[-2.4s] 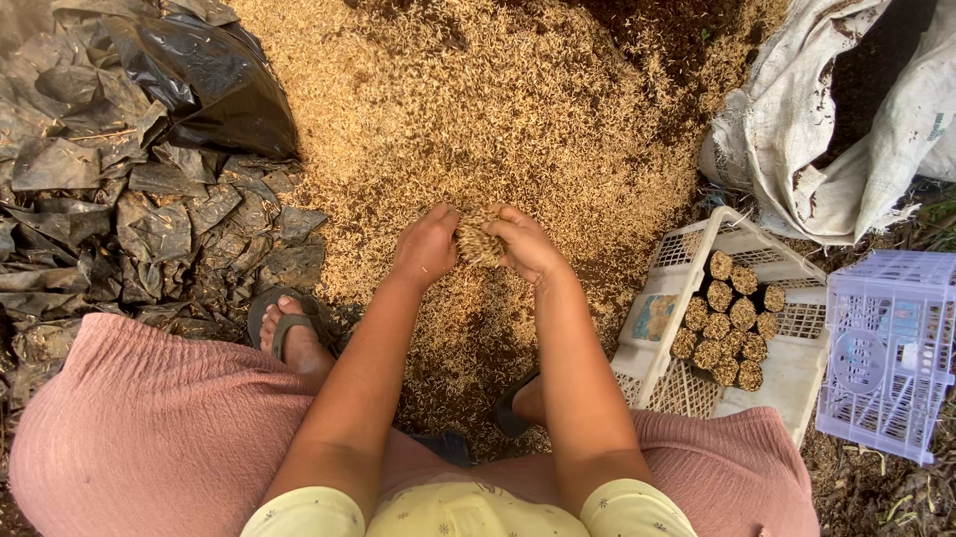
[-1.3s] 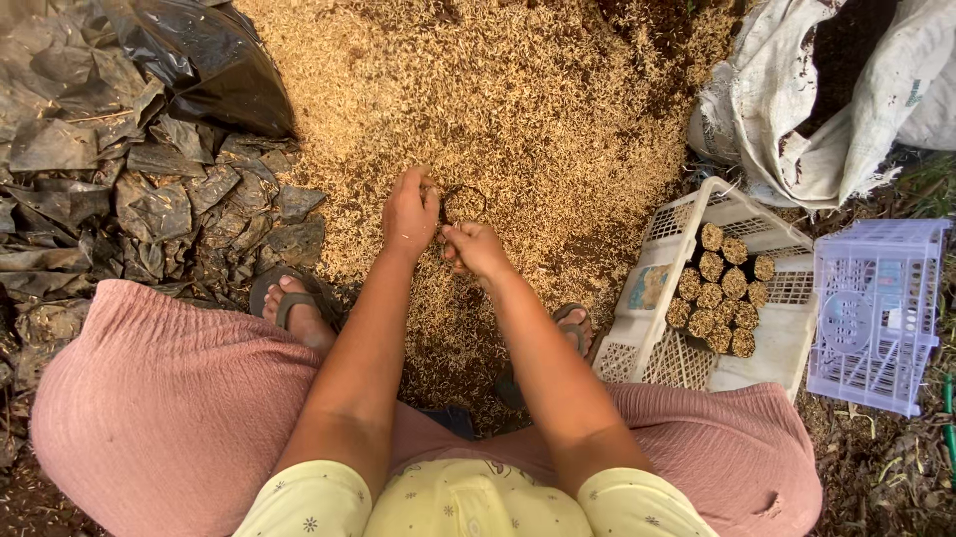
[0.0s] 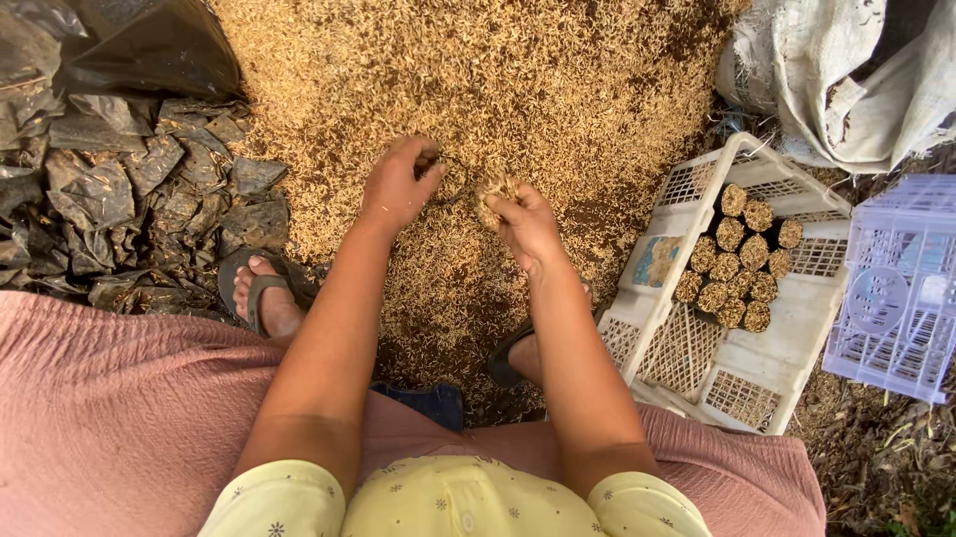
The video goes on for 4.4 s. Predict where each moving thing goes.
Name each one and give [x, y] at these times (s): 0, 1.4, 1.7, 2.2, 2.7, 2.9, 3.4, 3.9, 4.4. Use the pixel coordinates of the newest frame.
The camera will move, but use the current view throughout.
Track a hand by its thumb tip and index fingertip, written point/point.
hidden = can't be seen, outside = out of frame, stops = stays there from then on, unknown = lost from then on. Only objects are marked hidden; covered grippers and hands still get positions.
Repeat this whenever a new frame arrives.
left hand: [441, 171]/[435, 154] [436, 191]/[428, 161] [439, 192]/[429, 162] [439, 190]/[428, 165] [435, 217]/[435, 201] [428, 208]/[438, 201] [427, 203]/[434, 198] [418, 176]/[412, 172] [415, 173]/[413, 168]
right hand: [493, 198]/[494, 190] [449, 183]/[458, 156] [453, 183]/[468, 181] [524, 170]/[518, 163] [489, 207]/[507, 199] [482, 180]/[495, 170] [470, 198]/[439, 188] [484, 169]/[484, 153] [699, 177]/[703, 168]

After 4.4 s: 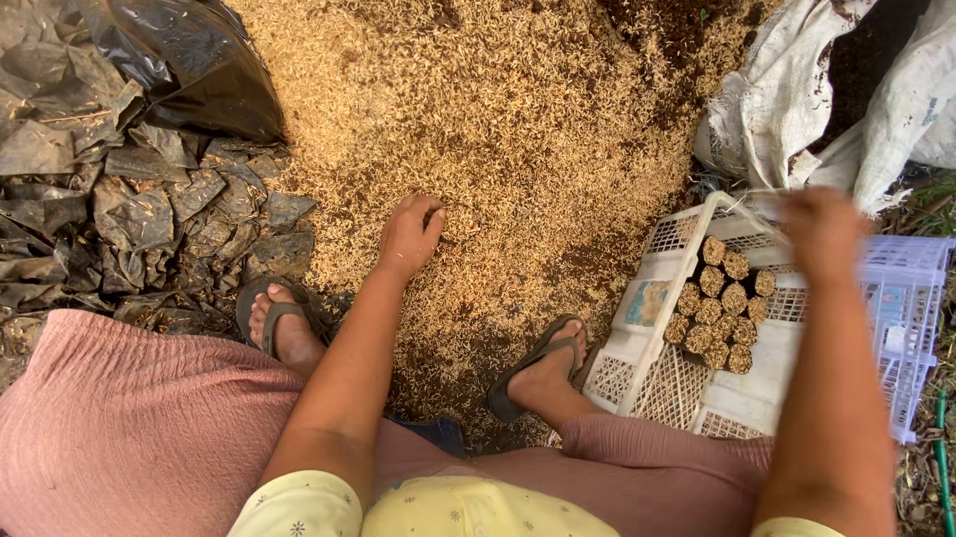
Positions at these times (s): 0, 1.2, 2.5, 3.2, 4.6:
small black plastic seedling bag: [462, 224] [484, 223] [483, 225] [465, 225] [471, 229]
left hand: [441, 212]/[438, 208] [478, 213]/[474, 215] [470, 217]/[473, 204] [459, 211]/[461, 203] [466, 216]/[459, 219]
right hand: [696, 227]/[700, 220] [472, 240]/[480, 223] [486, 239]/[491, 223] [498, 268]/[515, 255] [478, 215]/[481, 226]

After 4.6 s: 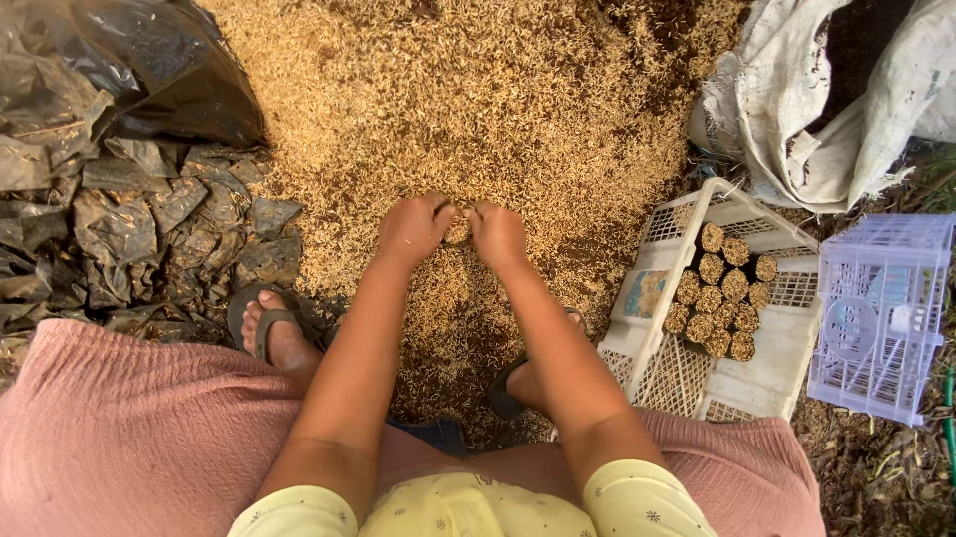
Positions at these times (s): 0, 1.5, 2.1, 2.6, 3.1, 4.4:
small black plastic seedling bag: [457, 225] [612, 347] hidden hidden hidden hidden
small black plastic seedling bag: [273, 215] hidden hidden [256, 194] [272, 193] [595, 236]
left hand: [451, 212]/[444, 215] [390, 268]/[384, 258] [338, 217]/[318, 231] [275, 207]/[263, 187] [276, 209]/[252, 194] [538, 174]/[535, 149]
right hand: [464, 210]/[467, 221] [624, 342]/[625, 352] [664, 340]/[666, 353] [672, 410]/[673, 396] [639, 335]/[641, 312] [631, 206]/[642, 183]

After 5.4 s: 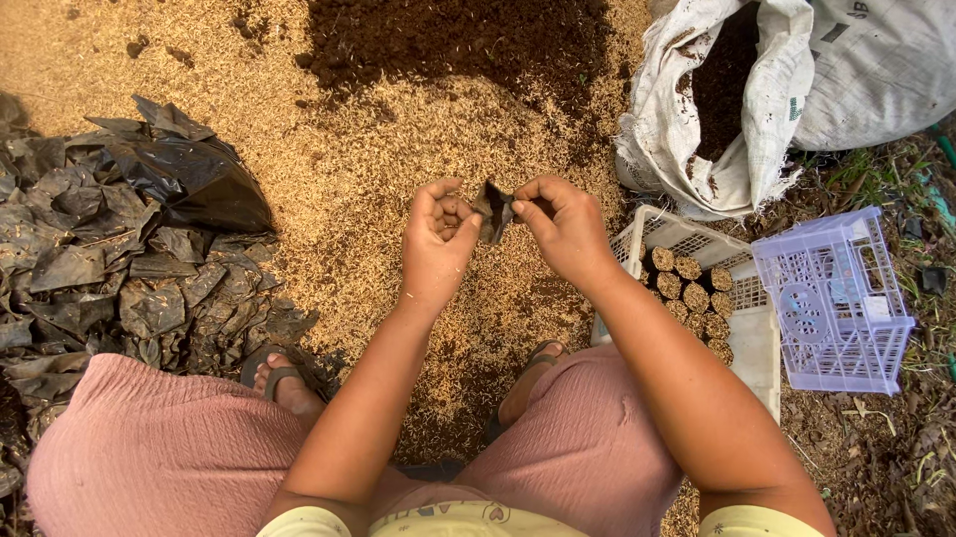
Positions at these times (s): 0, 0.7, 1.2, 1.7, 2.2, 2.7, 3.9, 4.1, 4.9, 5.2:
left hand: [476, 219]/[460, 184] [472, 221]/[457, 165] [477, 226]/[470, 204] [463, 221]/[456, 211] [460, 212]/[460, 214] [457, 221]/[458, 209] [460, 211]/[462, 206] [459, 216]/[459, 207] [464, 220]/[457, 202] [459, 222]/[454, 214]
right hand: [517, 206]/[518, 203] [483, 265]/[485, 228] [501, 226]/[495, 224] [498, 222]/[507, 239] [484, 250]/[481, 224] [503, 220]/[508, 247] [485, 245]/[481, 233] [487, 247]/[482, 228] [529, 215]/[508, 214] [500, 253]/[499, 243]

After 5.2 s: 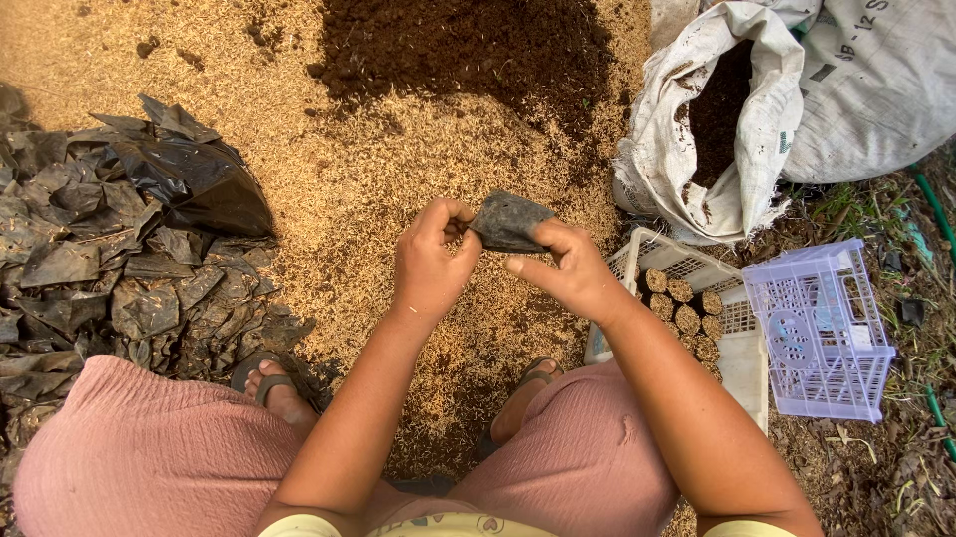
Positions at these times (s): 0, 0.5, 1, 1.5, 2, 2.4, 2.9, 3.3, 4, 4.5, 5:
small black plastic seedling bag: [509, 222] [507, 222] [503, 226] [440, 256] [437, 277] stops
left hand: [471, 231]/[467, 223] [470, 231]/[465, 223] [466, 240]/[459, 228] [412, 260]/[417, 247] [447, 274]/[440, 268] [424, 285]/[420, 277] [412, 290]/[422, 282] [409, 289]/[423, 277] [418, 279]/[412, 275] [421, 281]/[429, 277] [413, 287]/[425, 274]
right hand: [511, 264]/[509, 254] [513, 239]/[519, 263] [508, 239]/[499, 253] [447, 275]/[436, 265] [511, 238]/[518, 231] [449, 271]/[489, 257] [448, 267]/[477, 258] [440, 264]/[439, 255] [443, 247]/[460, 220] [454, 278]/[462, 253] [457, 264]/[456, 259]

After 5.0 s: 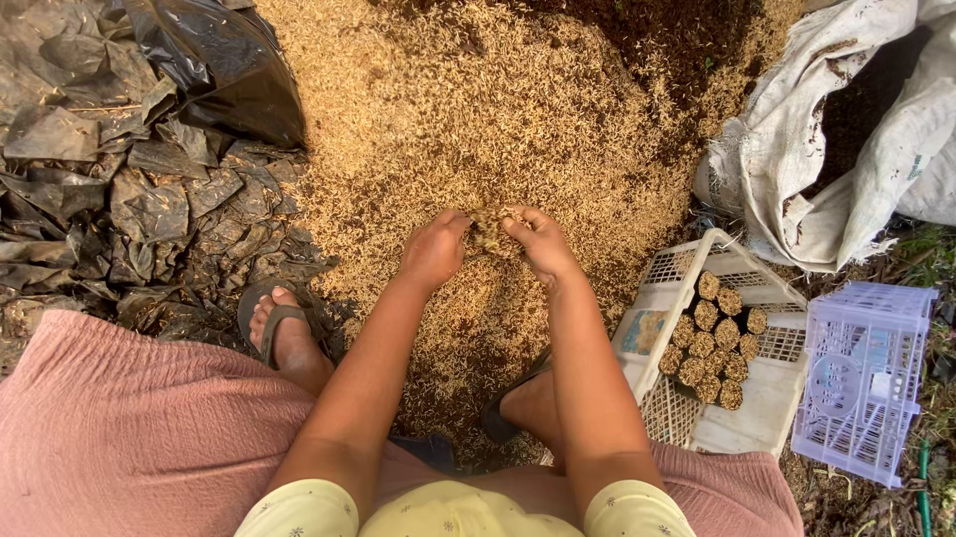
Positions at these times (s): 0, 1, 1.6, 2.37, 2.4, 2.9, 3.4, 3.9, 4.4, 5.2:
small black plastic seedling bag: [478, 234] [467, 241] [464, 243] [465, 240] [465, 239] [465, 237] [478, 242] [463, 248] [479, 247] [471, 239]
left hand: [453, 238]/[469, 225] [451, 242]/[466, 229] [451, 244]/[465, 225] [454, 242]/[469, 221] [455, 242]/[470, 222] [454, 243]/[464, 224] [473, 244]/[472, 221] [448, 248]/[451, 236] [458, 237]/[461, 231] [453, 240]/[465, 223]
right hand: [508, 223]/[506, 215] [464, 248]/[467, 242] [466, 251]/[465, 245] [470, 249]/[468, 247] [469, 249]/[468, 247] [481, 243]/[474, 243] [864, 189]/[868, 167] [478, 226]/[461, 214] [505, 252]/[507, 234] [483, 238]/[471, 230]

